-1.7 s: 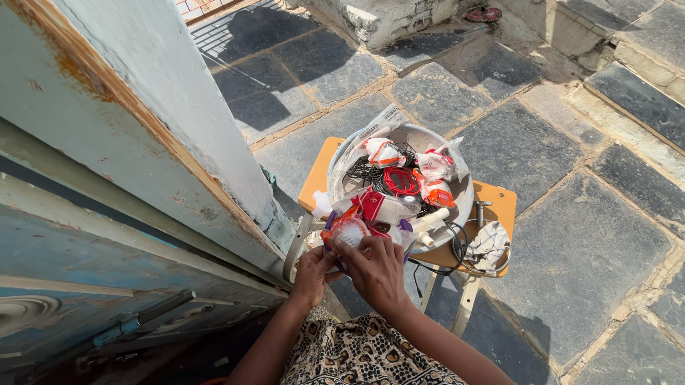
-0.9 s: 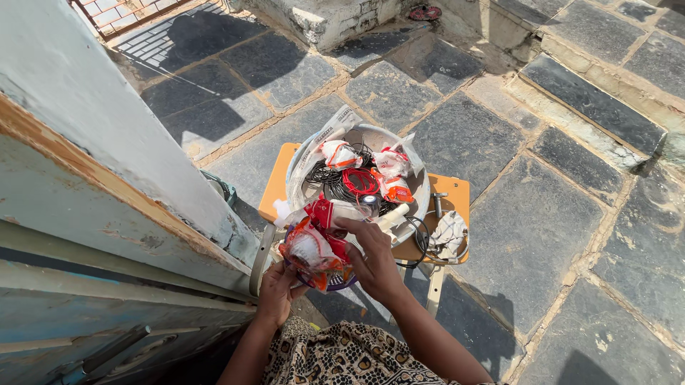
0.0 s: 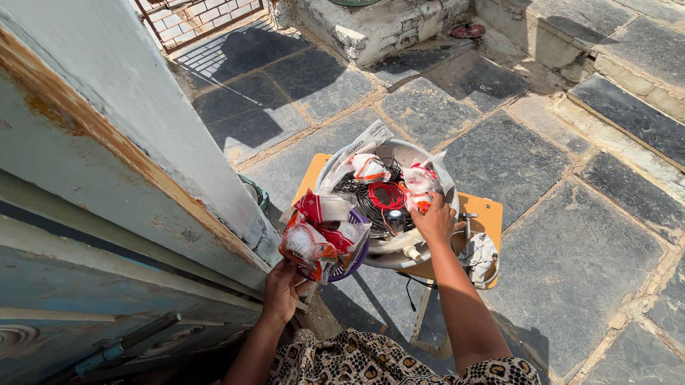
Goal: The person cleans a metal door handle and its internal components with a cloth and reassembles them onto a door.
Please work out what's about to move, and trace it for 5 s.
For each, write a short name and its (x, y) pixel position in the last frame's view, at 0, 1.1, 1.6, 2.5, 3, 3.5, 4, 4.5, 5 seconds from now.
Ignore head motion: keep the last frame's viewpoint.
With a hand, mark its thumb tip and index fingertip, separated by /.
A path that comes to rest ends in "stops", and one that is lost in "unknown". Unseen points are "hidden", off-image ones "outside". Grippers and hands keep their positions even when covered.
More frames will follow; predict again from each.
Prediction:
purple plastic basket: (338, 251) (344, 259) (353, 268) (327, 249) (320, 247) (337, 247) (340, 253) stops
white bulb in orange-trimmed plastic packet: (305, 245) (317, 246) (323, 252) (288, 240) (280, 242) (298, 239) (320, 230) (317, 229) (313, 237)
white bulb in orange-trimmed plastic packet: (418, 200) (355, 222) (349, 230) (314, 212) (306, 213) (327, 211) (348, 199) (347, 200) (339, 207)
white bulb in red and clear plastic packet: (420, 178) (420, 178) (420, 178) (420, 178) (397, 192) (393, 197) (349, 243) (354, 246) (350, 255)
left hand: (291, 263)/(299, 256) (303, 261)/(311, 258) (309, 264)/(318, 262) (278, 258)/(286, 251) (271, 260)/(278, 253) (289, 256)/(297, 252) (313, 250)/(320, 247) (311, 249)/(319, 245) (307, 255)/(314, 249)
right hand: (411, 213)/(431, 195) (382, 232)/(382, 221) (369, 235)/(380, 221) (407, 211)/(417, 192) (400, 211)/(406, 187) (408, 218)/(428, 198) (355, 266)/(366, 266) (361, 272)/(371, 264) (348, 273)/(376, 248)

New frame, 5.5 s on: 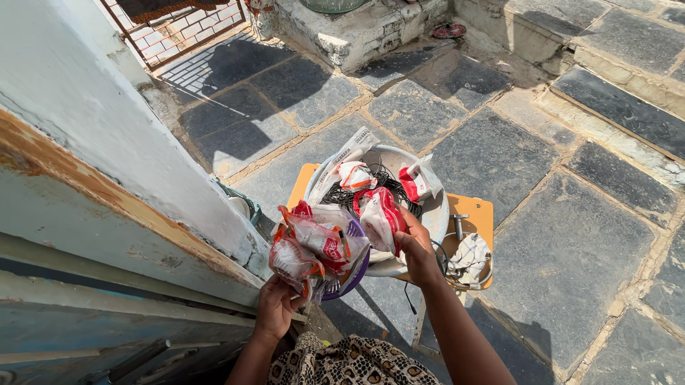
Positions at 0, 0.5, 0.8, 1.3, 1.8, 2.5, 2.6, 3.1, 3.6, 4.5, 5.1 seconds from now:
purple plastic basket: (340, 265) (343, 282) (348, 288) (348, 289) (343, 292) (345, 294) (346, 294) (348, 295) (345, 291) (345, 294) (341, 284)
white bulb in orange-trimmed plastic packet: (291, 260) (295, 264) (303, 269) (306, 278) (303, 274) (303, 278) (304, 277) (304, 281) (299, 278) (299, 280) (292, 276)
white bulb in orange-trimmed plastic packet: (319, 235) (324, 247) (337, 250) (339, 266) (336, 258) (337, 260) (339, 259) (337, 261) (328, 257) (330, 262) (320, 256)
white bulb in red and clear plastic packet: (381, 219) (366, 243) (380, 246) (372, 257) (361, 258) (367, 253) (367, 254) (372, 248) (365, 249) (357, 251) (353, 239)
left hand: (284, 280)/(293, 271) (289, 283)/(298, 276) (291, 283)/(301, 274) (300, 289)/(308, 282) (295, 286)/(304, 277) (297, 286)/(304, 285) (298, 286)/(306, 285) (298, 288)/(306, 284) (293, 287)/(300, 281) (293, 289)/(302, 285) (286, 285)/(295, 279)
right hand: (399, 236)/(389, 203) (377, 265)/(368, 221) (397, 231)/(383, 211) (387, 242)/(372, 228) (371, 245)/(361, 231) (386, 240)/(368, 233) (386, 238)/(366, 232) (375, 257)/(379, 233) (367, 270)/(371, 237) (375, 260)/(357, 223) (358, 196)/(358, 163)

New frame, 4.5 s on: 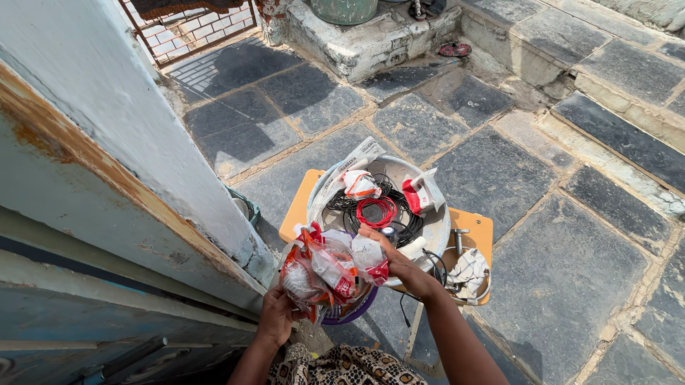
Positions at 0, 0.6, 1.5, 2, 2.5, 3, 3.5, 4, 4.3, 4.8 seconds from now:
purple plastic basket: (345, 299) (341, 288) (355, 275) (346, 269) (332, 285) (327, 288) (322, 288) (318, 289) (314, 298) (252, 384)
white bulb in orange-trimmed plastic packet: (300, 280) (293, 276) (309, 264) (306, 261) (311, 262) (311, 262) (312, 264) (306, 263) (297, 273) (223, 378)
white bulb in orange-trimmed plastic packet: (332, 265) (322, 259) (336, 238) (332, 231) (343, 239) (341, 234) (340, 235) (333, 235) (318, 240) (219, 330)
white bulb in red and clear plastic packet: (369, 260) (361, 248) (374, 226) (367, 224) (379, 233) (376, 228) (373, 225) (362, 222) (344, 226) (233, 306)
white bulb in orange-trimmed plastic packet: (361, 184) (365, 183) (425, 209) (356, 286) (345, 291) (344, 285) (344, 286) (341, 286) (343, 286) (269, 358)
left hand: (293, 288)/(302, 286) (286, 284)/(295, 279) (304, 273)/(312, 271) (299, 271)/(304, 266) (303, 272)/(312, 270) (305, 272)/(314, 271) (306, 273)/(311, 270) (304, 277)/(309, 274) (300, 287)/(304, 286) outside/(245, 379)
right hand: (380, 269)/(365, 230) (366, 203)/(369, 170) (443, 224)/(443, 205) (394, 291)/(374, 280) (362, 278)/(369, 263) (353, 290)/(393, 235) (352, 293)/(387, 228) (344, 268)/(352, 237) (342, 264)/(342, 244) (247, 343)/(235, 327)

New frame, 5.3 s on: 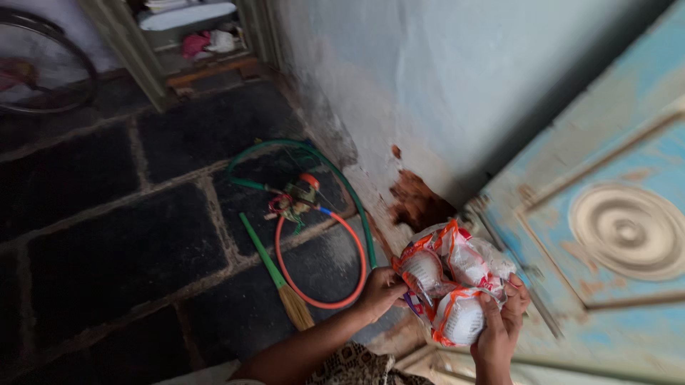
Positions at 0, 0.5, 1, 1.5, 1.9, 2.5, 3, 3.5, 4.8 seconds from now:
purple plastic basket: (428, 302) (300, 215) (251, 147) (223, 91) (182, 45) (157, 5) outside outside (232, 22)
white bulb in orange-trimmed plastic packet: (422, 271) (290, 194) (241, 127) (215, 73) (174, 31) outside outside outside (226, 17)
white bulb in orange-trimmed plastic packet: (464, 257) (318, 171) (261, 101) (237, 53) (194, 14) outside outside outside (241, 14)
white bulb in red and clear plastic packet: (495, 265) (340, 176) (282, 94) (255, 47) (211, 8) outside outside outside (255, 13)
white bulb in orange-trimmed plastic packet: (460, 318) (325, 212) (274, 135) (242, 81) (197, 33) outside outside outside (234, 19)
left hand: (409, 284)/(411, 281) (291, 209)/(293, 212) (244, 151)/(248, 151) (215, 92)/(220, 94) (177, 55)/(184, 57) (157, 12)/(159, 17) outside outside (227, 34)/(229, 34)
right hand: (482, 296)/(495, 280) (337, 188)/(339, 178) (276, 110)/(279, 100) (252, 60)/(259, 50) (200, 10)/(204, 4) outside outside outside (240, 10)/(245, 6)

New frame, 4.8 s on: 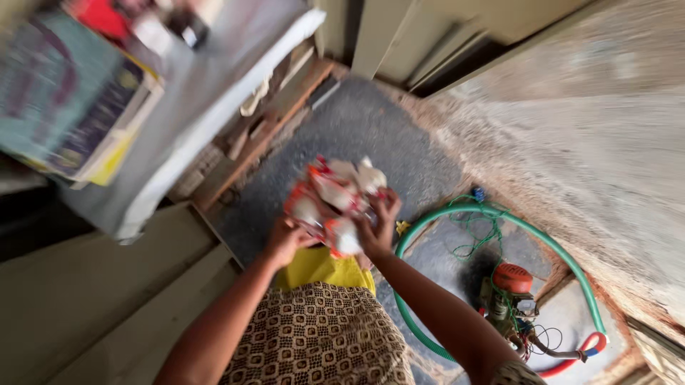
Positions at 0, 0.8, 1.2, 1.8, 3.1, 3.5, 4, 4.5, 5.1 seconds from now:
purple plastic basket: (326, 219) hidden hidden hidden hidden hidden hidden (228, 164) (228, 164)
white bulb in orange-trimmed plastic packet: (344, 235) hidden hidden hidden hidden (185, 157) (204, 153) (193, 129) hidden
left hand: (309, 226)/(311, 224) (197, 200)/(202, 193) (206, 194)/(213, 189) (216, 183)/(204, 181) (179, 166)/(178, 159) (262, 186)/(251, 182) (230, 167)/(216, 151) (206, 159)/(174, 135) (129, 118)/(82, 94)
right hand: (355, 214)/(363, 197) (223, 173)/(221, 157) (214, 172)/(215, 163) (235, 174)/(229, 159) (284, 190)/(281, 169) (292, 224)/(288, 208) (334, 289)/(320, 279) (314, 222)/(305, 211) (301, 215)/(294, 204)

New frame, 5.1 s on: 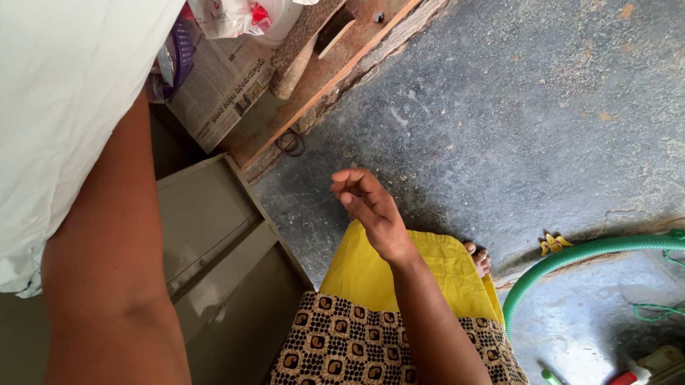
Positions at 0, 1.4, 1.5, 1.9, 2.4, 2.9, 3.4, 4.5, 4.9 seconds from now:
purple plastic basket: (174, 53) (174, 53) (174, 53) (174, 53) (138, 42) hidden hidden hidden hidden
left hand: (167, 49)/(116, 8) (214, 67)/(197, 6) (187, 61)/(159, 7) (150, 52)/(115, 25) (173, 49)/(126, 11) (156, 44)/(98, 6) (154, 35)/outside (155, 21)/outside (144, 31)/outside
right hand: (345, 196)/(338, 179) (343, 178)/(336, 166) (344, 178)/(337, 166) (343, 172)/(336, 160) (342, 164)/(336, 150) (348, 167)/(342, 151) (344, 167)/(338, 153) (290, 128)/(269, 94) (290, 134)/(263, 101)

